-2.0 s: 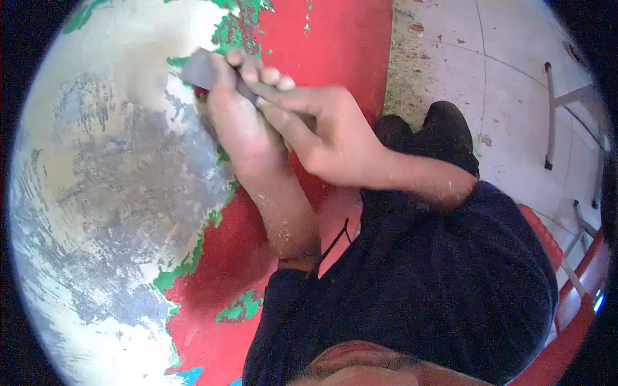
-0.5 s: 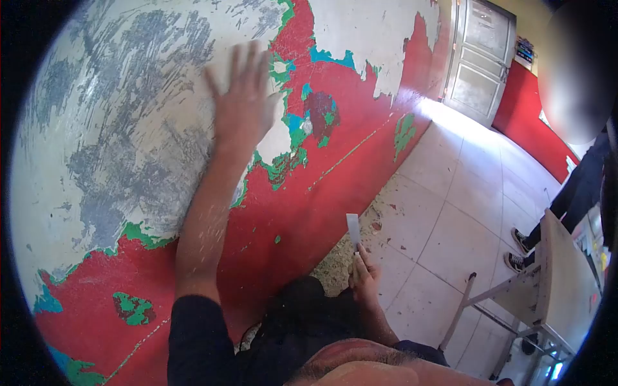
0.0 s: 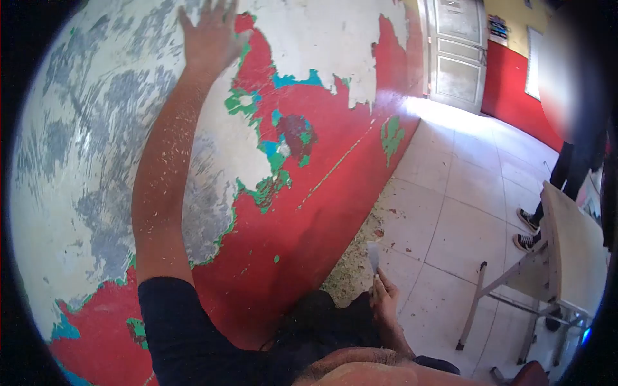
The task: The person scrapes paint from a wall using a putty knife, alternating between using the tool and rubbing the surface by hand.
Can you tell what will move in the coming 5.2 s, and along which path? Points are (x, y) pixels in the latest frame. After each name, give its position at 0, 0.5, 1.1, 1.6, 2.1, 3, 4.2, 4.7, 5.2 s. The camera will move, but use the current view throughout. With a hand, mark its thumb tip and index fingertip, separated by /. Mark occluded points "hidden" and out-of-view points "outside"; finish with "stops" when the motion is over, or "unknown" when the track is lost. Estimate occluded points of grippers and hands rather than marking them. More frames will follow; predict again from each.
metal putty knife with wooden handle: (375, 272) (394, 278) (383, 288) (380, 290) (376, 292) (292, 258) (251, 246) (251, 251) (247, 250)
left hand: (252, 35)/(246, 1) (236, 18)/outside (253, 121)/(264, 86) (241, 128)/(250, 99) (213, 203)/(216, 172) (254, 253)/(276, 243) (242, 222)/(250, 232) (244, 232)/(252, 241) (239, 229)/(247, 242)
right hand: (378, 280)/(378, 270) (394, 285)/(395, 277) (384, 294)/(384, 288) (381, 294)/(381, 287) (377, 296)/(377, 289) (296, 283)/(298, 261) (259, 270)/(261, 272) (262, 273)/(264, 276) (256, 270)/(259, 274)

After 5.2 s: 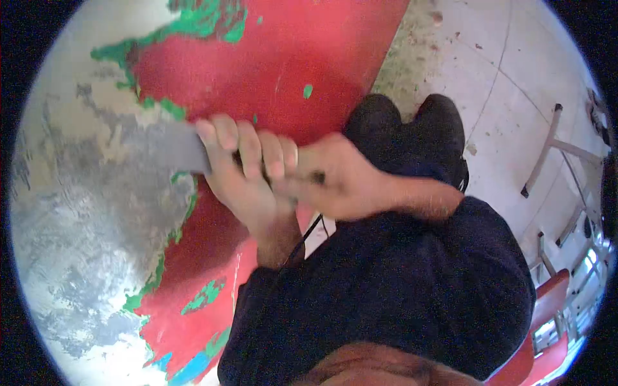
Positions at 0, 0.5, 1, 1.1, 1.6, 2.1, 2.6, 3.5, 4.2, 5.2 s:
metal putty knife with wooden handle: (237, 162) (245, 162) (249, 159) (243, 149) (247, 144) (246, 158) (246, 140) (261, 132) (259, 120) (269, 124)
left hand: (190, 131)/(225, 146) (193, 124)/(228, 137) (200, 122)/(233, 134) (196, 116)/(231, 127) (204, 113)/(237, 123) (197, 121)/(228, 131) (199, 120)/(240, 111) (228, 94)/(262, 119) (225, 78)/(254, 110) (236, 84)/(270, 112)
right hand: (278, 193)/(289, 191) (286, 194)/(293, 191) (294, 197)/(294, 190) (289, 188)/(290, 184) (293, 176)/(298, 177) (290, 182)/(294, 179) (297, 181)/(278, 166) (312, 166)/(307, 168) (299, 159)/(297, 155) (305, 152)/(295, 147)

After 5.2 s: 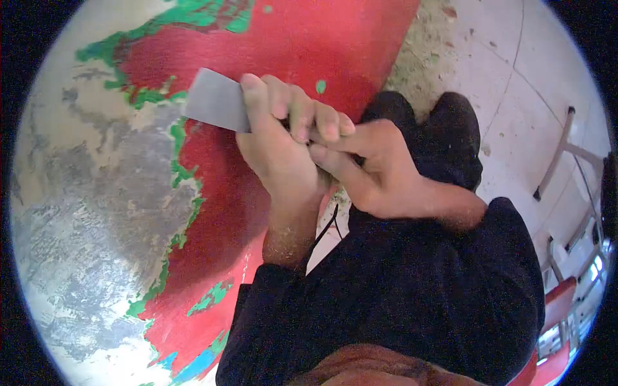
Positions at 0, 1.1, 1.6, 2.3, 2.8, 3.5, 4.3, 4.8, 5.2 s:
metal putty knife with wooden handle: (278, 124) (222, 111) (394, 31) (432, 167) (294, 245) (178, 275) (192, 275) (225, 261) (206, 262)
left hand: (240, 80)/(279, 111) (187, 77)/(233, 118) (222, 209)/(122, 141) (331, 177)/(327, 157) (217, 209)/(301, 187) (167, 351)/(165, 290) (210, 223)/(210, 247) (230, 226)/(229, 248) (209, 211)/(216, 236)
right hand: (317, 156)/(307, 150) (270, 147)/(274, 151) (428, 72)/(377, 20) (426, 204)/(439, 166) (299, 289)/(308, 239) (186, 309)/(185, 260) (203, 332)/(201, 297) (229, 308)/(226, 280) (218, 310)/(213, 281)

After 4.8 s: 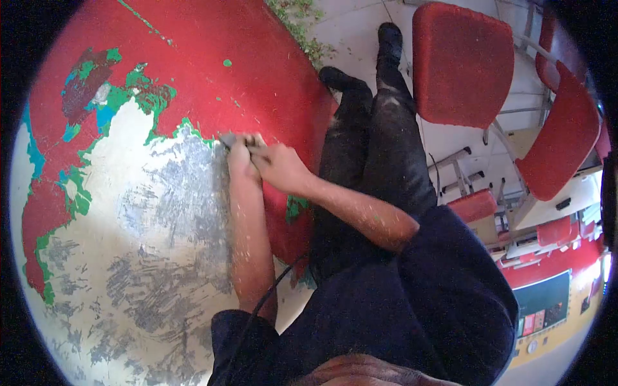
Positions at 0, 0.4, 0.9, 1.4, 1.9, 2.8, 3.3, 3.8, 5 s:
metal putty knife with wooden handle: (245, 151) (243, 161) (239, 163) (243, 158) (240, 153) (245, 157) (235, 148) (239, 153) (243, 150)
left hand: (240, 140)/(245, 146) (232, 146)/(241, 151) (225, 148)/(244, 145) (228, 141)/(241, 145) (228, 142)/(239, 151) (225, 138)/(239, 145) (220, 132)/(234, 138) (223, 138)/(234, 145) (228, 136)/(241, 141)
right hand: (257, 163)/(251, 157) (255, 169)/(248, 163) (261, 181)/(251, 163) (260, 167)/(260, 168) (256, 164)/(253, 170) (261, 164)/(261, 165) (254, 158)/(258, 166) (254, 161)/(253, 160) (258, 156)/(256, 159)

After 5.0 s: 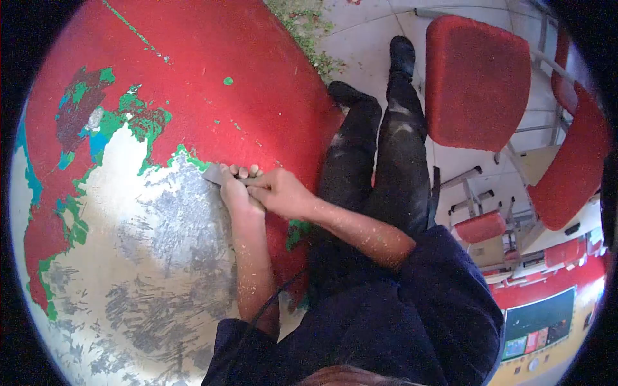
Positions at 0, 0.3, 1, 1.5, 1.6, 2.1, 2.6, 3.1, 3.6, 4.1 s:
metal putty knife with wooden handle: (239, 181) (225, 170) (223, 167) (241, 109) (300, 100) (520, 130) (547, 82) (418, 164) (419, 156) (432, 179)
left hand: (226, 164)/(238, 171) (209, 157)/(226, 163) (213, 150)/(221, 154) (244, 125)/(232, 115) (249, 137)/(226, 120) (310, 238)/(312, 233) (350, 286)/(352, 282) (375, 278)/(377, 275) (325, 335)/(318, 339) (385, 261)/(375, 258)
right hand: (255, 191)/(252, 192) (241, 183)/(231, 174) (236, 177)/(230, 173) (248, 120)/(246, 114) (307, 110)/(300, 106) (528, 131)/(516, 116) (543, 40)/outside (397, 155)/(403, 162) (429, 160)/(442, 163) (436, 182)/(439, 178)

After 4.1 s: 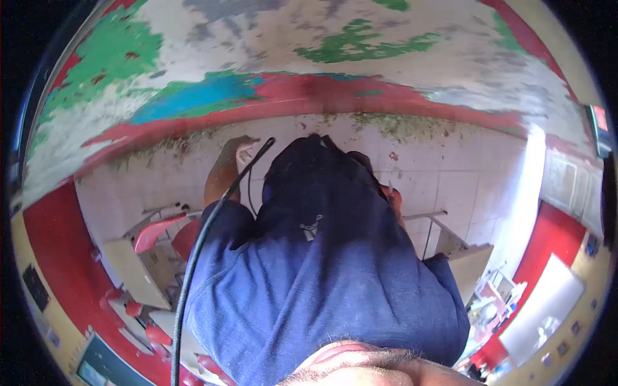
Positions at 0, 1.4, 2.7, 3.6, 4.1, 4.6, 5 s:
metal putty knife with wooden handle: (390, 190) (397, 187) (432, 117) (430, 115) stops
left hand: (248, 146)/(253, 133) (488, 96)/(511, 99) (428, 107)/(426, 115) (423, 101)/(420, 107) (423, 108)/(421, 114) stops
right hand: (391, 192)/(387, 193) (405, 186)/(404, 182) (441, 128)/(438, 125) (437, 125)/(434, 121) (433, 130)/(432, 125) stops

